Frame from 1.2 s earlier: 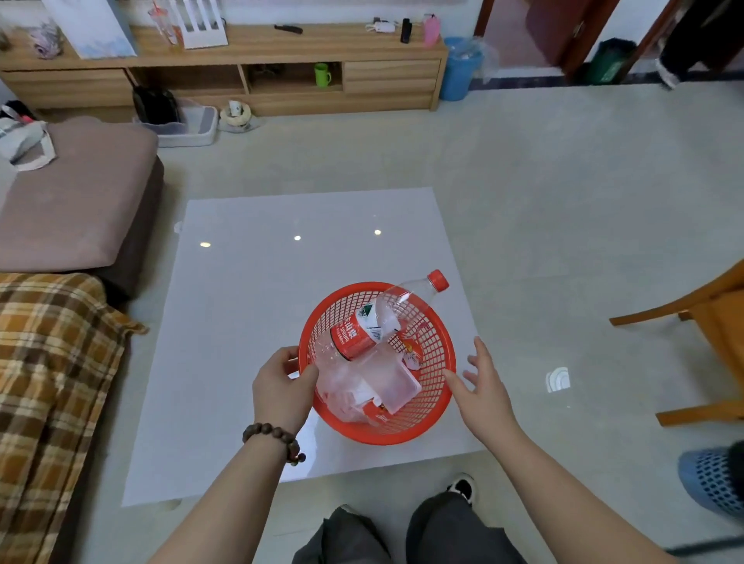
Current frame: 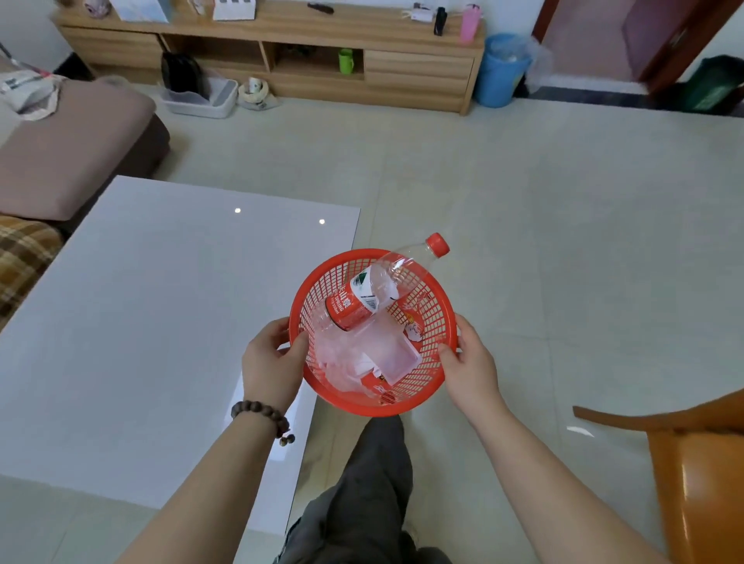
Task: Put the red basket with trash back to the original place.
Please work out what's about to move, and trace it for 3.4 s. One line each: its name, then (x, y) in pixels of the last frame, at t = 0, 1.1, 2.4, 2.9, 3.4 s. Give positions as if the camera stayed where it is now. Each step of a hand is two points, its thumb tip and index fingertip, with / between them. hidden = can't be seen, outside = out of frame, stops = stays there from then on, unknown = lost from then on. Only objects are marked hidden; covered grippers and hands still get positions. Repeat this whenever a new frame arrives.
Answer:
red plastic basket with trash: (373, 331) (394, 48) outside (365, 59) (366, 87)
left hand: (306, 324)/(304, 316) (357, 40)/(359, 31) outside (345, 55)/(343, 62) (355, 87)/(347, 88)
right hand: (439, 335)/(438, 314) (431, 55)/(429, 48) outside (382, 60)/(386, 60) (376, 90)/(382, 90)

